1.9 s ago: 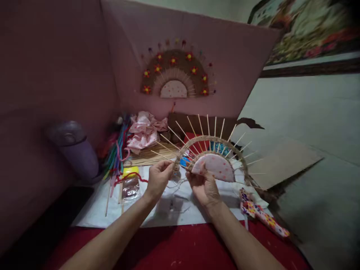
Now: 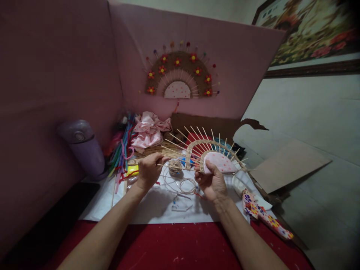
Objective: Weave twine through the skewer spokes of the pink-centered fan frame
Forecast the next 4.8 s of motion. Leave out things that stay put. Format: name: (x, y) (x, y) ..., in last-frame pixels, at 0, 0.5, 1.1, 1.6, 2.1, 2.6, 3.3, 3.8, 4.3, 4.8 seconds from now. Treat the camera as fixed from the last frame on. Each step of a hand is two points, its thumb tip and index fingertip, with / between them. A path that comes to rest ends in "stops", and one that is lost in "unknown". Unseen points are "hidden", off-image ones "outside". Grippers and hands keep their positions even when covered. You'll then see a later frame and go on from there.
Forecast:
pink-centered skewer fan frame: (216, 154) (216, 155) (215, 154) (209, 155) (213, 154) (222, 156) (219, 156) (221, 157) stops
loose strand of jute twine: (174, 178) (172, 177) (176, 179) (181, 185) (183, 185) (183, 183) (182, 183) (175, 181) stops
left hand: (168, 158)/(166, 161) (165, 155)/(163, 157) (166, 157)/(166, 161) (183, 173)/(182, 178) (188, 176)/(190, 179) (180, 170)/(182, 166) (179, 168)/(181, 163) (157, 153)/(156, 151) (155, 152)/(156, 155) (161, 156)/(163, 158)
right hand: (205, 162)/(202, 164) (205, 162)/(203, 165) (206, 162)/(204, 164) (199, 163)/(193, 165) (199, 163)/(190, 165) (208, 161)/(200, 160) (204, 161)/(194, 164) (209, 160)/(200, 161) stops

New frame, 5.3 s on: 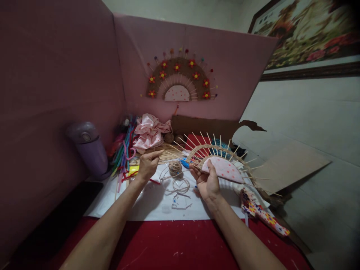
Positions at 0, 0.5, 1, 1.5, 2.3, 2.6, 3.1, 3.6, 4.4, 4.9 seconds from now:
pink-centered skewer fan frame: (220, 157) (220, 158) (222, 159) (221, 159) (215, 156) (206, 157) (202, 157) stops
loose strand of jute twine: (173, 180) (173, 180) (175, 183) (175, 183) (180, 183) (176, 184) (175, 185) (176, 186) (170, 180) (168, 178)
right hand: (207, 160)/(200, 162) (208, 160)/(201, 162) (208, 161)/(201, 161) (210, 159)/(201, 160) (203, 163)/(196, 162) (195, 165)/(187, 168) (194, 166)/(185, 169) (195, 166)/(189, 167) (194, 170)/(190, 171) (192, 169)/(189, 171)

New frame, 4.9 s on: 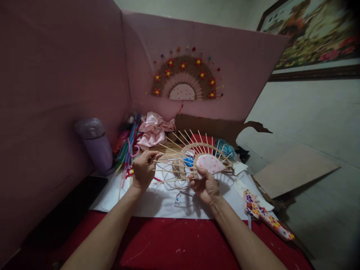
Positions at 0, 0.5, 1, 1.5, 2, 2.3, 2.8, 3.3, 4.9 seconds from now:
pink-centered skewer fan frame: (205, 156) (203, 155) (195, 158) (195, 158) (195, 158) (195, 157) (193, 159) (191, 160) (186, 165)
loose strand of jute twine: (172, 176) (171, 176) (168, 176) (166, 175) (164, 173) (165, 173) (167, 174) (166, 175) (158, 172)
left hand: (160, 155)/(159, 156) (158, 153)/(157, 154) (169, 162)/(168, 164) (157, 154)/(156, 155) (148, 150)/(151, 151) (146, 148)/(149, 149) (161, 158)/(163, 159) (165, 162)/(166, 162) (153, 151)/(152, 153)
right hand: (196, 168)/(193, 169) (197, 169)/(195, 172) (193, 170)/(188, 179) (193, 170)/(189, 175) (192, 169)/(190, 174) (193, 170)/(190, 177) (195, 171)/(189, 182) (194, 174)/(188, 186) (192, 178)/(189, 193)

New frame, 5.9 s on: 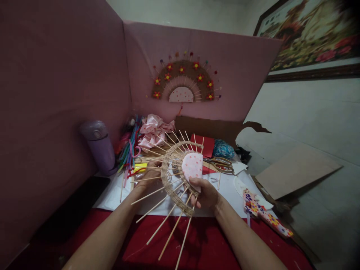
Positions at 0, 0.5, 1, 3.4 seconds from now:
right hand: (190, 180)/(186, 193) (190, 179)/(186, 193) (189, 181)/(186, 194) (184, 186)/(183, 201)

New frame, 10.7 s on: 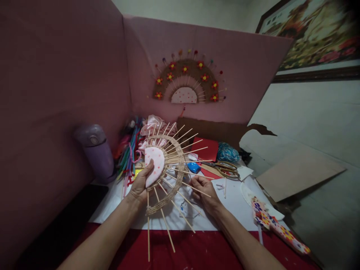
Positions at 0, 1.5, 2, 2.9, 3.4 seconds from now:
pink-centered skewer fan frame: (164, 165) (170, 173) (177, 179) (171, 171) (162, 159)
loose strand of jute twine: (187, 195) (188, 200) (187, 206) (181, 211) (184, 199)
left hand: (155, 163)/(159, 160) (164, 170)/(165, 168) (172, 177)/(173, 176) (164, 170)/(165, 168) (155, 158)/(155, 154)
right hand: (192, 178)/(191, 184) (193, 190)/(195, 198) (188, 199)/(189, 207) (182, 201)/(185, 208) (190, 192)/(190, 195)

